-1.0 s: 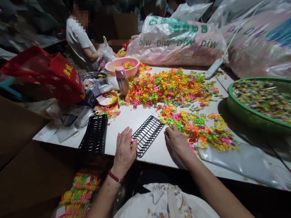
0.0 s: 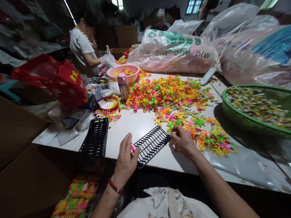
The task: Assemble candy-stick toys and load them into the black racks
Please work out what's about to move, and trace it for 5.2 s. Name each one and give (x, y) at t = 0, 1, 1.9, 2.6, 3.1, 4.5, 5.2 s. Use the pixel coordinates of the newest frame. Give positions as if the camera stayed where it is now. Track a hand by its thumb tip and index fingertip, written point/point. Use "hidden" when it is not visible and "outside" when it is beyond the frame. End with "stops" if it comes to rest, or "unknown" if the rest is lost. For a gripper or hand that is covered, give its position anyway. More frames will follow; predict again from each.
black plastic rack: (151, 145) (154, 145) (154, 146) (154, 143) (154, 145) (155, 146) (157, 142)
green and yellow candy-stick toy: (174, 129) (140, 145) hidden hidden hidden hidden hidden
yellow candy-stick toy: hidden hidden (164, 114) (143, 144) (144, 147) stops
green candy-stick toy: hidden hidden hidden hidden hidden (168, 126) (146, 140)
left hand: (137, 149)/(133, 135) (137, 151)/(134, 136) (141, 151)/(144, 141) (140, 150)/(142, 136) (143, 151)/(145, 140) stops
right hand: (173, 132)/(172, 132) (141, 150)/(140, 151) (163, 121)/(161, 121) (143, 147)/(140, 147) (154, 139)/(151, 138) (170, 131)/(171, 127) (145, 145)/(143, 143)

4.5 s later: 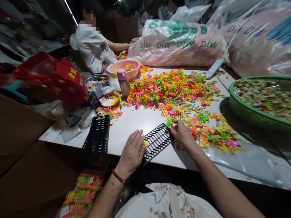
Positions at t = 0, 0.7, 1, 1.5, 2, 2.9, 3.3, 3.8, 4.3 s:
black plastic rack: (156, 142) (158, 138) (159, 138) (159, 143) stops
green candy-stick toy: (170, 122) (147, 137) (148, 142) (148, 142) (148, 141) (149, 142) hidden hidden hidden
lime and yellow candy-stick toy: hidden hidden hidden hidden (152, 133) (152, 137) (151, 142) (152, 140) hidden
yellow candy-stick toy: hidden hidden hidden hidden hidden hidden hidden (182, 110) (167, 123)
left hand: (144, 147)/(146, 137) (143, 147)/(147, 136) (147, 148)/(149, 134) (149, 146)/(148, 134) (148, 146)/(148, 132) (149, 147)/(148, 131) (151, 145)/(153, 132) (151, 143)/(152, 131) (152, 144)/(154, 134)
right hand: (172, 128)/(172, 123) (146, 142)/(144, 140) (146, 145)/(142, 141) (175, 122)/(173, 120) (150, 135)/(150, 138) (152, 138)/(150, 141) (151, 141)/(147, 139) (190, 113)/(188, 113) (168, 126)/(167, 127)

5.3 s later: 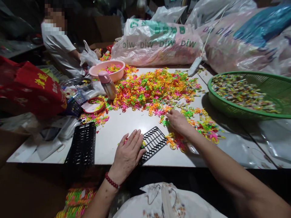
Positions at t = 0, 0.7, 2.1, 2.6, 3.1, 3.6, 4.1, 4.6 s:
green candy-stick toy: (165, 121) (147, 133) (147, 139) hidden hidden hidden hidden hidden
orange candy-stick toy: hidden hidden (167, 109) (157, 118) (147, 132) hidden hidden hidden
pink candy-stick toy: hidden hidden hidden (144, 121) (144, 121) (144, 121) (147, 119) (153, 130)
left hand: (144, 148)/(145, 136) (143, 149)/(144, 136) (149, 150)/(147, 135) (147, 150)/(148, 138) (146, 151)/(148, 135) (150, 147)/(151, 131) (147, 147)/(149, 134) (144, 146)/(150, 133)
right hand: (169, 120)/(167, 121) (142, 136)/(142, 137) (166, 115)/(167, 114) (158, 122)/(157, 122) (147, 135)/(142, 136) (149, 135)/(145, 136) (148, 123)/(147, 124) (149, 134)/(147, 136)

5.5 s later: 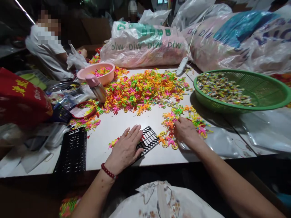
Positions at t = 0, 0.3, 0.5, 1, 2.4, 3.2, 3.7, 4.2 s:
black plastic rack: (142, 143) (142, 143) (142, 144) (141, 144) (143, 146) (141, 149) (143, 148) (143, 143)
red and orange candy-stick toy: (175, 123) (160, 124) (152, 128) (145, 134) hidden hidden hidden hidden
pink and red candy-stick toy: hidden hidden hidden hidden (148, 129) (147, 132) (148, 135) hidden
left hand: (142, 148)/(144, 132) (142, 148)/(144, 131) (142, 148)/(144, 131) (144, 148)/(145, 129) (146, 148)/(148, 129) (149, 143)/(148, 125) (150, 145)/(149, 127) (150, 144)/(151, 132)
right hand: (179, 127)/(177, 127) (163, 127)/(161, 123) (150, 130)/(150, 131) (145, 137)/(139, 135) (148, 132)/(144, 132) (149, 133)/(142, 131) (149, 135)/(145, 134) (170, 141)/(169, 143)

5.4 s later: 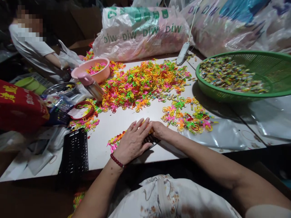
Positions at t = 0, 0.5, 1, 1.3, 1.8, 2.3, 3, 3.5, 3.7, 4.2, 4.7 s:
black plastic rack: (144, 142) (144, 142) (145, 143) (145, 142) (145, 142) (145, 147) stops
pink and yellow candy-stick toy: hidden (167, 120) (154, 122) (151, 122) (153, 123) (154, 131) hidden hidden hidden hidden hidden
orange and yellow candy-stick toy: hidden hidden hidden hidden hidden (169, 112) (168, 111) (161, 117) (160, 122) (157, 124) (157, 126)
left hand: (151, 144)/(153, 124) (151, 142)/(151, 126) (151, 143)/(152, 125) (151, 143)/(153, 125) (151, 143)/(152, 125) (159, 138)/(157, 121) (156, 132)/(154, 122) (155, 128)/(151, 127) (154, 127)/(154, 120) (156, 130)/(156, 115) (158, 131)/(154, 123)
right hand: (150, 131)/(145, 129) (166, 127)/(168, 127) (151, 125)/(154, 127) (152, 127)/(150, 124) (151, 126)/(150, 125) unknown

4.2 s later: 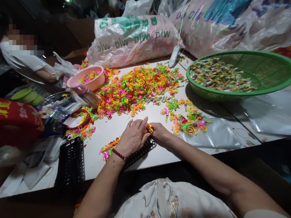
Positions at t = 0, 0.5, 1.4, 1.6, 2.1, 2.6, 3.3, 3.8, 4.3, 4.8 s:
black plastic rack: (136, 153) (137, 153) (132, 159) (133, 160) (132, 156) (133, 152) (139, 142) stops
bunch of red, green and pink toys: hidden hidden (196, 120) (195, 122) (157, 125) (152, 154) (137, 154) (132, 155) (127, 157) (125, 158)
left hand: (150, 134)/(149, 119) (152, 135)/(148, 127) (133, 129)/(125, 112) (117, 150)/(113, 139) (134, 129)/(138, 122) (111, 175)/(111, 170) (128, 163)/(130, 157) (127, 162)/(126, 158) (125, 163)/(126, 159) (122, 164)/(123, 158)
right hand: (148, 132)/(148, 134) (145, 134)/(146, 134) (200, 124)/(198, 124) (191, 131)/(190, 130) (151, 131)/(151, 127) (145, 162)/(146, 157) (131, 165)/(137, 163) (127, 163)/(129, 160) (127, 163)/(121, 162) (126, 162)/(123, 162)

